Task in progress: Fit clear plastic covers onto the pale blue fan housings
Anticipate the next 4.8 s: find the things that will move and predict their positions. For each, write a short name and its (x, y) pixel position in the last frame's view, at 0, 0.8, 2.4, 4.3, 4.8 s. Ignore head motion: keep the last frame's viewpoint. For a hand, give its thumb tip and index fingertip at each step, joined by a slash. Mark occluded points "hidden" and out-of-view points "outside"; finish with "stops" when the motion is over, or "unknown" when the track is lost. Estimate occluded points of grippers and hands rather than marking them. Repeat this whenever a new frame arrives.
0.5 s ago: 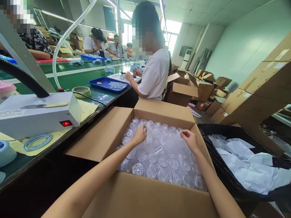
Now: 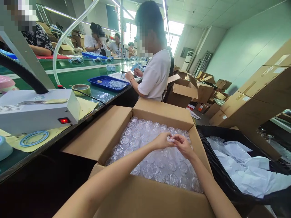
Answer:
thin clear plastic film sheet: (167, 151) (158, 149) (166, 143) (142, 153) (141, 147)
left hand: (174, 142)/(171, 139) (138, 145)/(138, 141) (155, 126)/(154, 123) (136, 140)/(136, 135) unknown
right hand: (172, 138)/(170, 137) (182, 142)/(182, 142) (178, 132)/(178, 130) (145, 169)/(145, 164) (154, 141)/(155, 140)

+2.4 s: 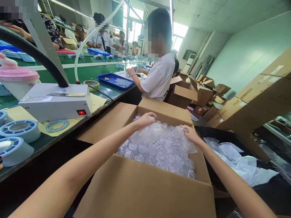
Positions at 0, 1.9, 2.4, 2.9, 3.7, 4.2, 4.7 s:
thin clear plastic film sheet: (167, 138) (145, 146) (144, 141) (149, 137) (155, 156) (169, 150) (162, 155)
left hand: (159, 122)/(158, 119) (141, 134)/(140, 130) unknown
right hand: (179, 129)/(179, 128) (148, 160)/(147, 156) (157, 136)/(157, 136) (159, 122)/(154, 123) (160, 148)/(161, 148) (178, 133)/(177, 133) (169, 169)/(169, 165)

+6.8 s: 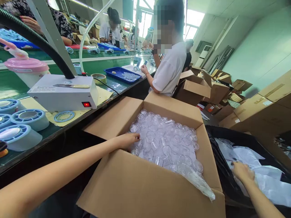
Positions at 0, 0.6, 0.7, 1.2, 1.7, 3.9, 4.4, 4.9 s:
crinkled clear plastic film sheet: (165, 142) (164, 143) (165, 143) (164, 143) (164, 144) (177, 152) (160, 142) (129, 151)
left hand: (131, 150)/(139, 142) (138, 149)/(139, 146) (138, 148)/(139, 145) (139, 145)/(140, 142) (140, 144)/(141, 141) unknown

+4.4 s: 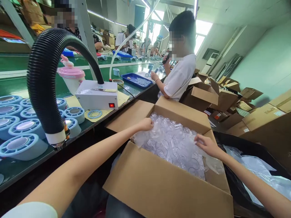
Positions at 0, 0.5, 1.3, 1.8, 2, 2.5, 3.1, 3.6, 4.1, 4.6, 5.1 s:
crinkled clear plastic film sheet: (170, 142) (145, 147) (129, 151) (135, 145) (138, 147) (147, 133) (147, 137) (145, 132) (152, 131) (148, 133) (155, 133)
right hand: (195, 143)/(197, 144) (147, 125)/(140, 129) (142, 132)/(142, 131) (148, 118)/(149, 116) (149, 117)/(150, 116) (153, 116)/(152, 116) (154, 118)/(154, 118) (161, 122)/(162, 121) (162, 119)/(162, 116) (169, 124)/(169, 122) (166, 123)/(166, 122)

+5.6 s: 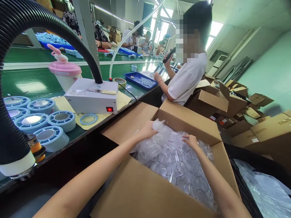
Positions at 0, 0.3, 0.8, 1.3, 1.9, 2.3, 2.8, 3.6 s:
crinkled clear plastic film sheet: (156, 140) (166, 148) (158, 141) (162, 146) (164, 141) (171, 156) (157, 152) (161, 156)
left hand: (161, 132)/(160, 132) (175, 141)/(175, 133) (164, 131)/(164, 130) (171, 142)/(174, 128) (168, 132)/(167, 129) (180, 151)/(182, 135) (170, 140)/(169, 136) (175, 146)/(172, 146)
right hand: (181, 135)/(181, 133) (176, 132)/(175, 130) (194, 142)/(194, 142) (190, 139)/(190, 138) (199, 142)/(199, 140) (187, 140)/(187, 139) (202, 149)/(202, 146) (204, 136)/(204, 135)

